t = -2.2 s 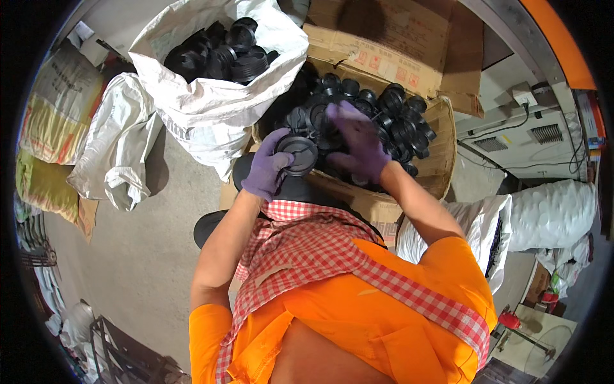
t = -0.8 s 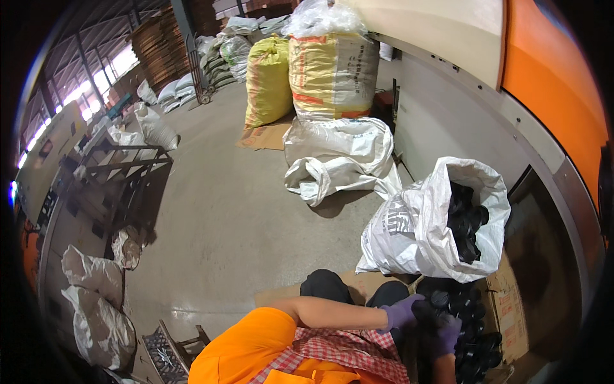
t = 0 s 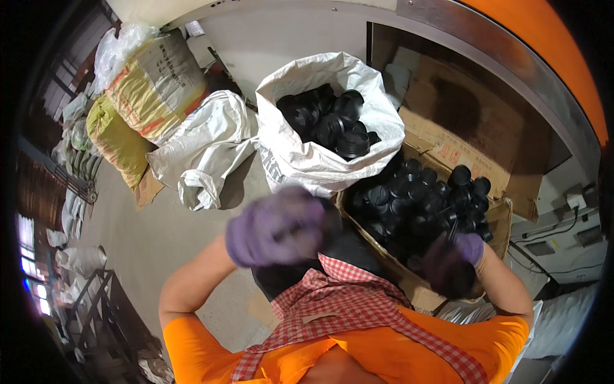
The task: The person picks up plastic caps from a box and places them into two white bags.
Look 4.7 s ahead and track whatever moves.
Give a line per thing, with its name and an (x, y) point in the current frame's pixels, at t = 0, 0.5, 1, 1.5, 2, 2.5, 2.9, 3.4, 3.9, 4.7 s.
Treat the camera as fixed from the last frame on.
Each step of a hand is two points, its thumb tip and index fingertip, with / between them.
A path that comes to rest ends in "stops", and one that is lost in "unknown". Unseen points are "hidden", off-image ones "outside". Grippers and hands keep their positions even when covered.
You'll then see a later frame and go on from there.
bunch of black plastic caps: (305, 226) (311, 124) hidden hidden hidden hidden hidden hidden hidden hidden
bunch of black plastic caps: (451, 272) (385, 239) (355, 247) (333, 184) hidden hidden hidden hidden hidden hidden
bunch of black plastic caps: hidden hidden hidden hidden hidden hidden hidden (363, 233) (362, 262) (346, 127)
left hand: (319, 246)/(330, 243) (377, 220)/(400, 186) (360, 255)/(372, 226) (336, 190)/(344, 169) (370, 190)/(386, 172) (348, 234)/(358, 220) (336, 257)/(342, 244) (356, 239)/(361, 220) (351, 260)/(372, 238) (351, 134)/(361, 95)
right hand: (429, 269)/(419, 273) (386, 211)/(385, 211) (357, 216)/(369, 218) (412, 237)/(409, 240) (554, 296)/(556, 298) (481, 243)/(487, 235) (429, 234)/(436, 233) (388, 249)/(393, 239) (371, 275)/(374, 275) (408, 212)/(412, 205)

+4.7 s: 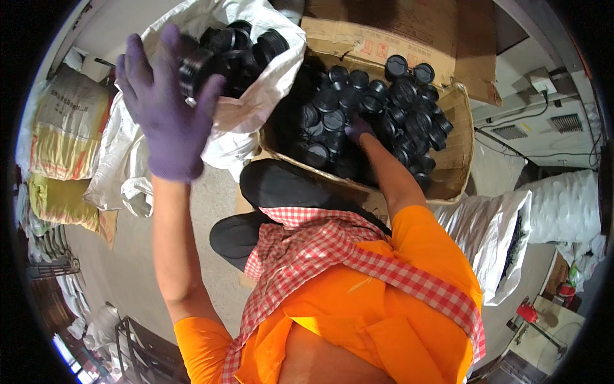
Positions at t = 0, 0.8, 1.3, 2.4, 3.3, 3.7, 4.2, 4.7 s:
bunch of black plastic caps: hidden (299, 191) (309, 174) (191, 63) (191, 63) (191, 63) hidden hidden
bunch of black plastic caps: hidden hidden hidden (290, 182) (256, 185) (294, 169) (187, 67) (187, 67)
left hand: (210, 75)/(191, 28) (289, 189)/(294, 173) (305, 187)/(317, 161) (281, 187)/(292, 166) (270, 196)/(263, 166) (289, 183)/(297, 149) (246, 132)/(232, 92) (277, 169)/(273, 150)
right hand: (348, 124)/(349, 115) (318, 203)/(327, 202) (317, 139)/(309, 137) (311, 166)/(299, 156) (315, 180)/(310, 181) (310, 135)/(301, 127) (306, 136)/(310, 133) (309, 157)/(306, 150)

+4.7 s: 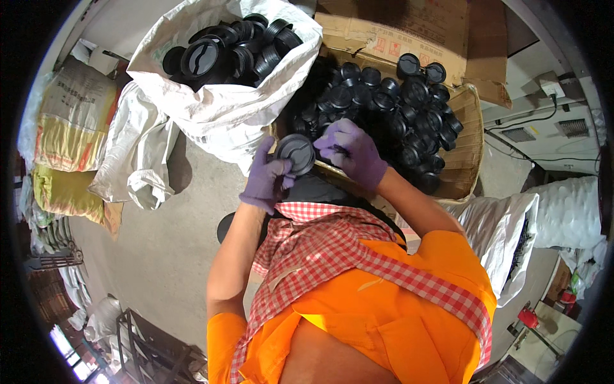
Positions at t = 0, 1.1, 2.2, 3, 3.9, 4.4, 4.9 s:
open white woven sack of black caps: (226, 77) (226, 77) (226, 77) (226, 77) (226, 77) (237, 59) (202, 79)
bunch of black plastic caps: (296, 155) (314, 158) (206, 59) (206, 59) (206, 59) hidden hidden
bunch of black plastic caps: hidden hidden (318, 154) (301, 178) (327, 158) hidden hidden
left hand: (290, 161)/(286, 142) (305, 169)/(331, 145) (308, 158)/(310, 141) (295, 175)/(299, 161) (311, 159)/(337, 138) (213, 72)/(218, 42) (187, 128)/(184, 123)
right hand: (324, 150)/(320, 143) (329, 121)/(325, 117) (312, 184)/(310, 173) (319, 183)/(315, 166) (374, 116)/(373, 107) (532, 208)/(541, 215) (552, 212)/(561, 210)

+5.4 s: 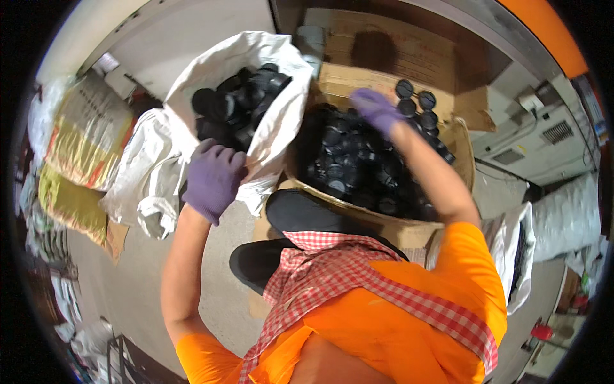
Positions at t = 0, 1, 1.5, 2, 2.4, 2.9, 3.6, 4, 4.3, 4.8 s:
bunch of black plastic caps: hidden (365, 169) (339, 172) (304, 216) (306, 226) (319, 214) (239, 117) stops
bunch of black plastic caps: hidden hidden hidden hidden hidden hidden hidden (315, 209) (318, 227) (311, 223)
left hand: (241, 169)/(238, 160) (212, 241)/(213, 240) (326, 201)/(312, 179) (304, 216)/(304, 204) (302, 226)/(301, 213) (307, 218)/(309, 193) (318, 192)/(311, 178) (310, 210)/(315, 196) (315, 223)/(322, 213) (307, 224)/(316, 208)
right hand: (356, 100)/(355, 97) (367, 169)/(372, 165) (341, 174)/(345, 178) (323, 213)/(320, 198) (330, 244)/(335, 249) (317, 191)/(306, 186) (352, 166)/(355, 157) (341, 197)/(331, 179) (335, 213)/(330, 201) (339, 222)/(340, 229)

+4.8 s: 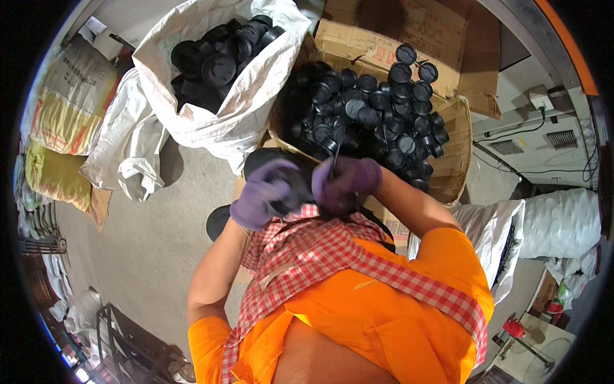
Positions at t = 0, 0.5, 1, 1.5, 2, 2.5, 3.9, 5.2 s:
bunch of black plastic caps: (291, 190) (314, 170) hidden hidden hidden hidden hidden hidden
bunch of black plastic caps: hidden hidden hidden (291, 165) (306, 177) (312, 174) hidden hidden
left hand: (286, 191)/(298, 173) (296, 175)/(316, 139) (309, 166)/(306, 139) (284, 168)/(291, 150) (294, 180)/(301, 157) (310, 179)/(310, 148) (294, 173)/(294, 156) (296, 170)/(291, 147)
right hand: (322, 192)/(323, 199) (342, 129)/(341, 127) (362, 121)/(364, 117) (326, 156)/(321, 132) (314, 188)/(323, 180) (311, 138)/(306, 134) (316, 175)/(310, 165) (353, 133)/(361, 124)

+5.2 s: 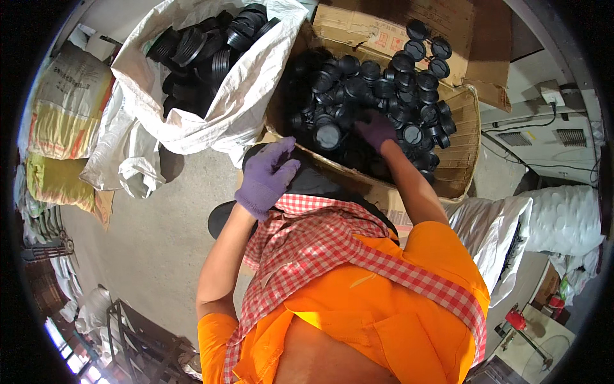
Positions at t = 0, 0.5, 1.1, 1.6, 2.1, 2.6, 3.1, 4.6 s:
bunch of black plastic caps: hidden (375, 101) (307, 172) (302, 181) (308, 176) hidden hidden hidden
left hand: (296, 168)/(290, 143) (316, 149)/(295, 116) (304, 168)/(308, 153) (301, 185)/(305, 176) (311, 187)/(325, 150) (228, 62)/(218, 16) (365, 276)/(389, 277) (350, 182)/(360, 168)
right hand: (356, 123)/(365, 113) (375, 104)/(382, 99) (341, 146)/(334, 123) (320, 185)/(313, 171) (308, 154)/(304, 148) (466, 127)/(470, 125) (529, 216)/(546, 226) (326, 123)/(333, 121)

